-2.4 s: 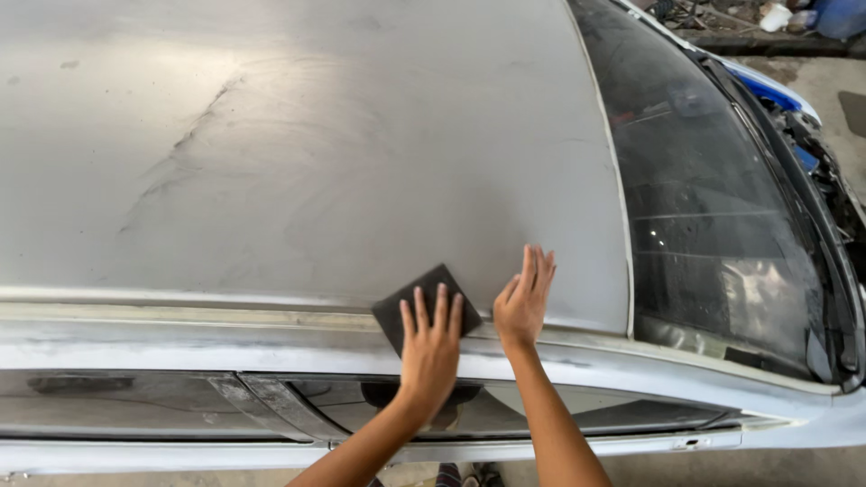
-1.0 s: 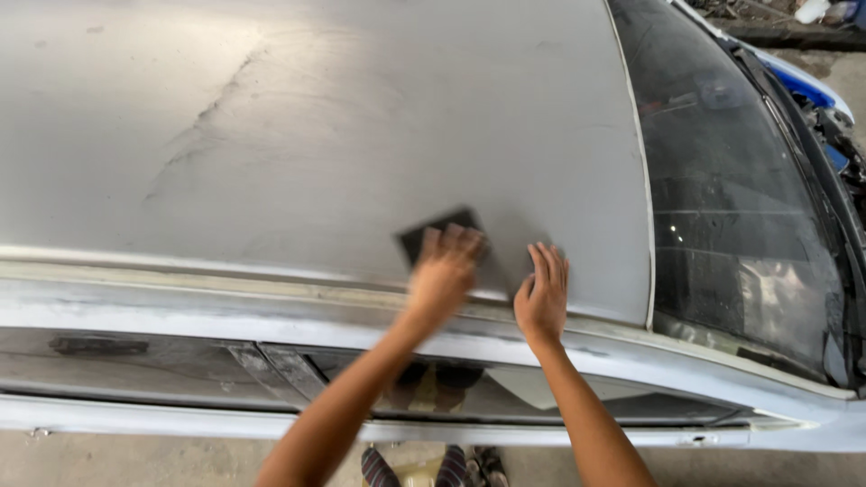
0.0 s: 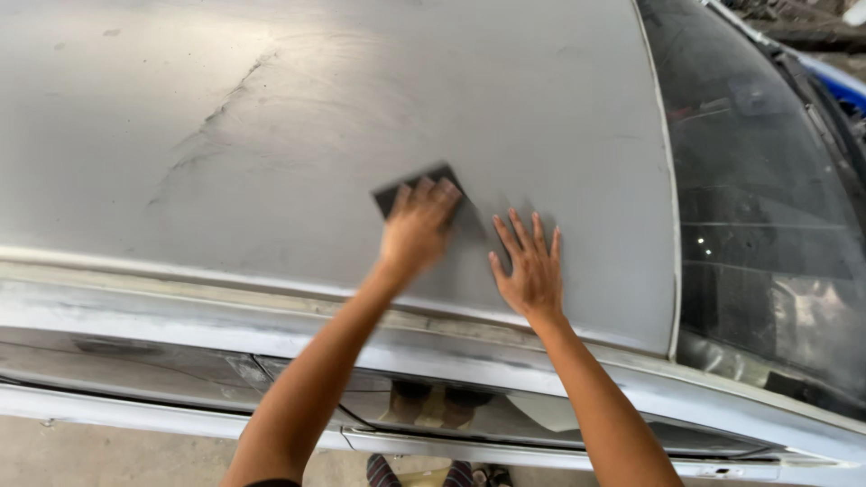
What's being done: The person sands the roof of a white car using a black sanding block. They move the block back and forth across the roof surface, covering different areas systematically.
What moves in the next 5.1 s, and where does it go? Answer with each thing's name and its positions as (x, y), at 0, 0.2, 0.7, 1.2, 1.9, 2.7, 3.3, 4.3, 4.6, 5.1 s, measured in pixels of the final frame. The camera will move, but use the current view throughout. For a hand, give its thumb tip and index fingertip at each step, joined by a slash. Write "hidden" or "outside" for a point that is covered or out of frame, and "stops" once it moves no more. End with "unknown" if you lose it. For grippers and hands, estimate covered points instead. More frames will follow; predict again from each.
black sanding block: (419, 198) (312, 181) (329, 178) (343, 194) (373, 211) (393, 237) (425, 228) (406, 261) (228, 223) (216, 201)
left hand: (429, 216)/(426, 181) (376, 196)/(364, 160) (379, 193)/(376, 157) (383, 212)/(375, 179) (401, 242)/(406, 201) (415, 255)/(405, 214) (433, 254)/(436, 213) (418, 276)/(424, 233) (309, 225)/(294, 189) (270, 176)/(247, 143)
right hand: (491, 254)/(495, 214) (494, 261)/(497, 221) (497, 263)/(499, 224) (501, 254)/(499, 218) (505, 240)/(505, 206) (509, 242)/(508, 208) stops

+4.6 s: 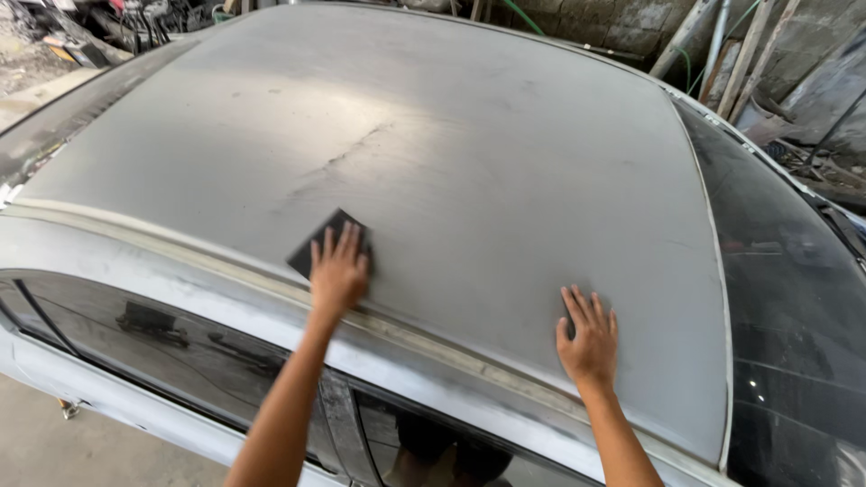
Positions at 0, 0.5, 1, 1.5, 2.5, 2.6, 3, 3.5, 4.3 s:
black sanding block: (329, 249) (325, 229) (389, 285) (383, 285) (448, 280) (469, 290) (525, 454) (482, 389) (454, 370)
left hand: (391, 265)/(387, 233) (372, 219)/(362, 190) (419, 304)/(422, 267) (414, 301)/(410, 270) (445, 302)/(465, 285) (466, 326)/(497, 320) (523, 482)/outside (491, 415)/(510, 388) (443, 397)/(468, 365)
right hand: (564, 320)/(567, 290) (566, 324)/(567, 292) (565, 325)/(565, 294) (561, 323)/(562, 293) (595, 371)/(591, 341) (600, 370)/(595, 338) (602, 346)/(600, 312) (540, 364)/(533, 339) (497, 372)/(501, 307)

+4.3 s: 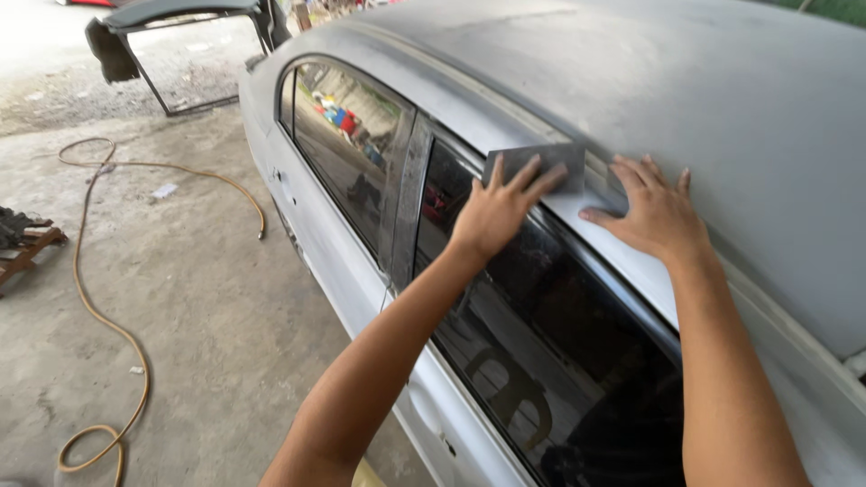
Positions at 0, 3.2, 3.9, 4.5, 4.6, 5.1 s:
black sanding block: (534, 172) (354, 24) (498, 93) (499, 125) stops
left hand: (513, 204)/(550, 168) (359, 75)/(352, 39) (503, 122)/(521, 95) (492, 146)/(519, 125) (485, 151)/(516, 129) (490, 157)/(522, 125)
right hand: (579, 220)/(615, 167) (622, 177)/(644, 163) (579, 143)/(600, 119) (575, 149)/(584, 124) (571, 146)/(581, 120) (549, 122)/(568, 115)

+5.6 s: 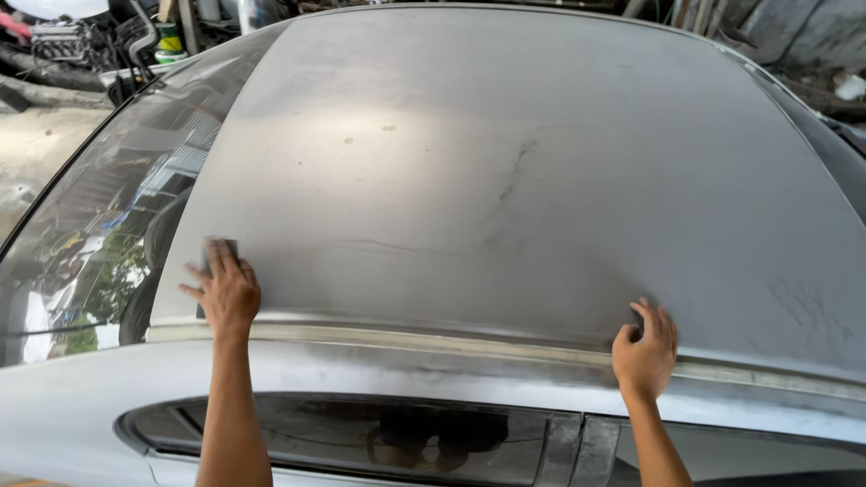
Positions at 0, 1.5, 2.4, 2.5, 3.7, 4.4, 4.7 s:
black sanding block: (219, 275) (337, 207) (561, 255) (600, 261) (465, 298) (642, 308) (450, 308)
left hand: (268, 249)/(254, 221) (354, 204)/(346, 181) (577, 287)/(585, 258) (618, 279)/(626, 250) (466, 328)/(468, 293) (408, 344)/(417, 319) (409, 347)/(411, 334)
right hand: (637, 327)/(635, 306) (646, 341)/(644, 316) (647, 348)/(646, 321) (647, 348)/(647, 321) (477, 320)/(472, 281) (593, 309)/(607, 274) (457, 327)/(446, 297)

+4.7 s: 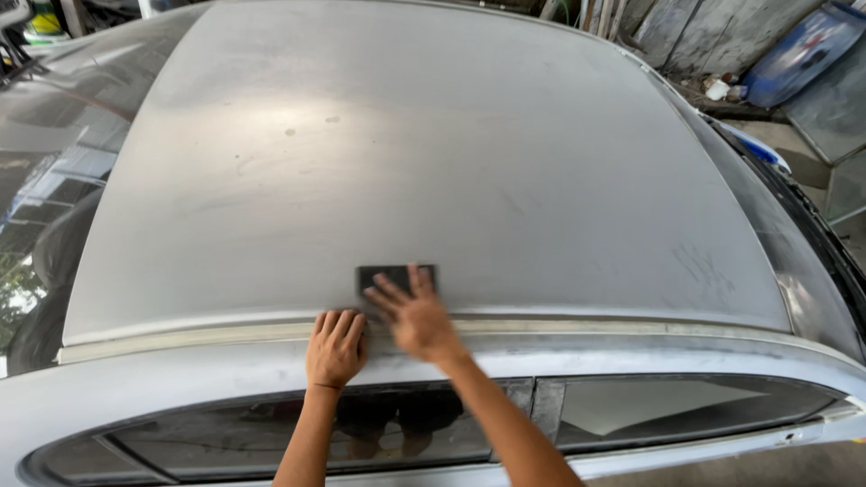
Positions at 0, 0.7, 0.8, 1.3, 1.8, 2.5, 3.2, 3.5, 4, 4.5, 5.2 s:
black sanding block: (398, 291) (592, 258) (467, 254) (430, 264) (405, 279) (530, 220) (432, 210) (549, 192) (560, 183) (537, 169) (390, 217)
left hand: (360, 332)/(361, 318) (355, 331)/(355, 324) (354, 331)/(354, 327) (357, 332)/(365, 304) (354, 335)/(367, 305) (351, 338)/(367, 311) (347, 345)/(361, 312) (347, 346)/(358, 313) (347, 350)/(363, 312) (347, 348)/(359, 313) (349, 355)/(361, 320)
right hand: (406, 309)/(394, 280) (552, 253)/(564, 228) (459, 271)/(452, 243) (422, 293)/(418, 259) (407, 293)/(398, 265) (506, 227)/(506, 204) (419, 240)/(416, 212) (515, 192)/(523, 172) (518, 169)/(529, 152) (502, 155)/(514, 141) (384, 248)/(371, 223)

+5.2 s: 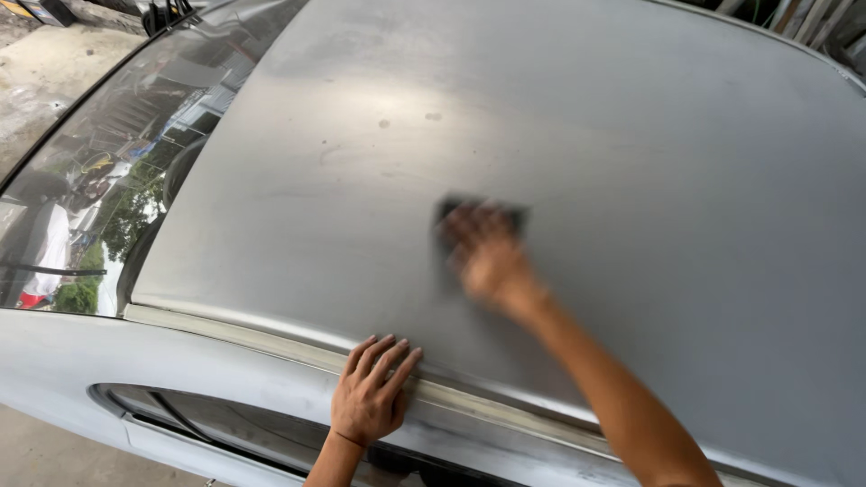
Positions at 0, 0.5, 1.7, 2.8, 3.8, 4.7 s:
black sanding block: (480, 229) (492, 209) (404, 245) (652, 252) (633, 187) (486, 212)
left hand: (396, 382)/(418, 348) (396, 385)/(418, 350) (406, 356)/(417, 329) (416, 348)/(425, 329) (412, 354)/(425, 335) (404, 350)/(418, 332)
right hand: (465, 262)/(458, 230) (481, 236)/(473, 207) (425, 271)/(384, 249) (615, 256)/(626, 229) (579, 174)/(591, 154) (466, 228)/(464, 194)

